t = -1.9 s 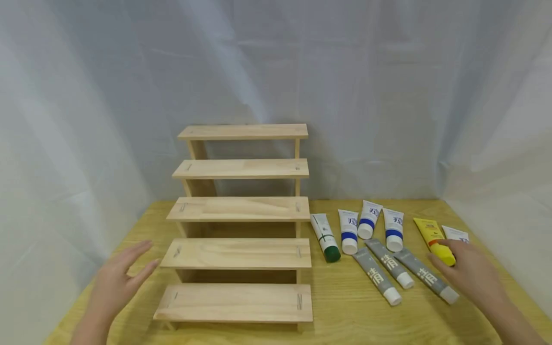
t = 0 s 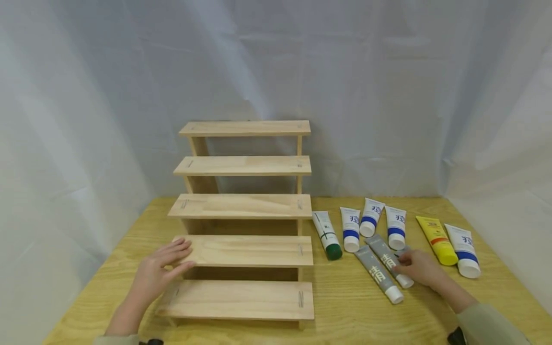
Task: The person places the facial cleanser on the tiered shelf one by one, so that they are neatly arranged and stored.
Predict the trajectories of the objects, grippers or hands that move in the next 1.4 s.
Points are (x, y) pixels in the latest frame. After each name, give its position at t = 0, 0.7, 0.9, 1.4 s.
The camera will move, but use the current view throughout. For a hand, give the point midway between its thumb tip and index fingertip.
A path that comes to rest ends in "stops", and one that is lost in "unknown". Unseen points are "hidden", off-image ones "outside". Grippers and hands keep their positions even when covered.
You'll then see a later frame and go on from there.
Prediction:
gray cleanser tube with white cap: (388, 259) (390, 246) (384, 235) (361, 204)
right hand: (384, 262) (385, 251) (379, 241) (356, 214)

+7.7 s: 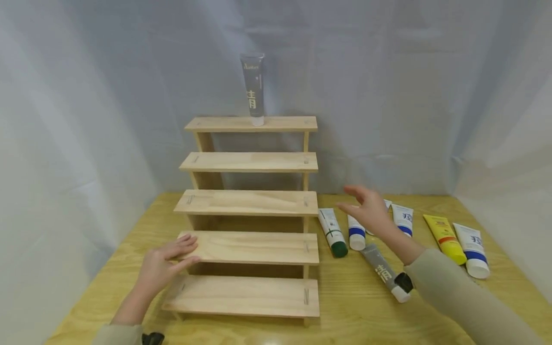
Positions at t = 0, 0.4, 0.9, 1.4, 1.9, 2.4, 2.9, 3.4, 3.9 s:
gray cleanser tube with white cap: (384, 273) (384, 273) (384, 273) (384, 273) (384, 273) (383, 272) (385, 272) (383, 249) (366, 220)
right hand: (330, 194) (356, 217) (379, 248) (381, 265) (380, 271) (375, 275) (378, 273) (377, 255) (361, 230)

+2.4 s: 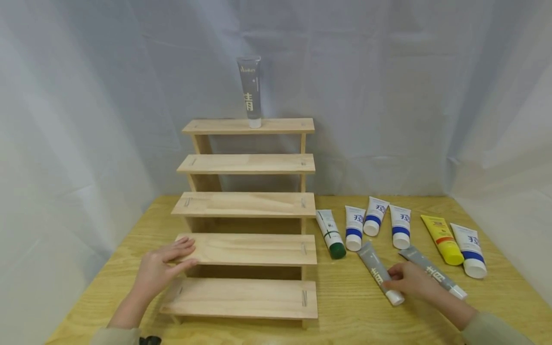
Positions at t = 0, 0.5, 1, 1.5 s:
gray cleanser tube with white cap: (380, 273) (383, 273) (380, 250) (363, 221)
right hand: (373, 276) (376, 274) (375, 256) (358, 231)

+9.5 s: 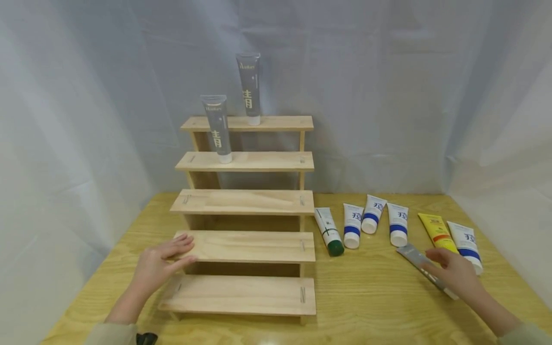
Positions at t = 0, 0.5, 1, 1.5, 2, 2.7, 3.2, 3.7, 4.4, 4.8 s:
gray cleanser tube with white cap: (426, 268) (426, 268) (429, 270) (428, 270) (426, 271) (426, 273) (422, 264) (404, 245) (380, 215) (366, 197)
right hand: (410, 254) (423, 267) (427, 269) (426, 272) (423, 276) (421, 279) (416, 271) (397, 253) (367, 225) (350, 209)

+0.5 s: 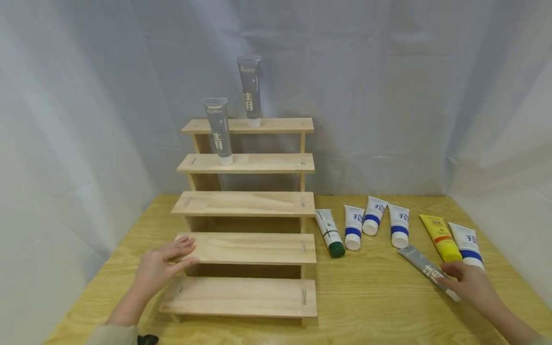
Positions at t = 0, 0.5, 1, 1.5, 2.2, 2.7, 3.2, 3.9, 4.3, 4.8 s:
gray cleanser tube with white cap: (430, 272) (430, 272) (430, 272) (428, 272) (427, 275) (424, 266) (405, 246) (381, 217) (366, 198) (342, 172)
right hand: (424, 269) (429, 270) (427, 273) (425, 277) (423, 281) (418, 272) (398, 254) (368, 226) (351, 211) (327, 187)

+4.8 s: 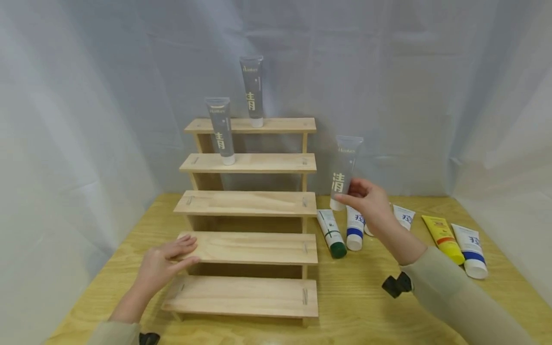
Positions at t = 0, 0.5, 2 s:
gray cleanser tube with white cap: (344, 172) (324, 146) (285, 128)
right hand: (329, 188) (309, 164) (276, 145)

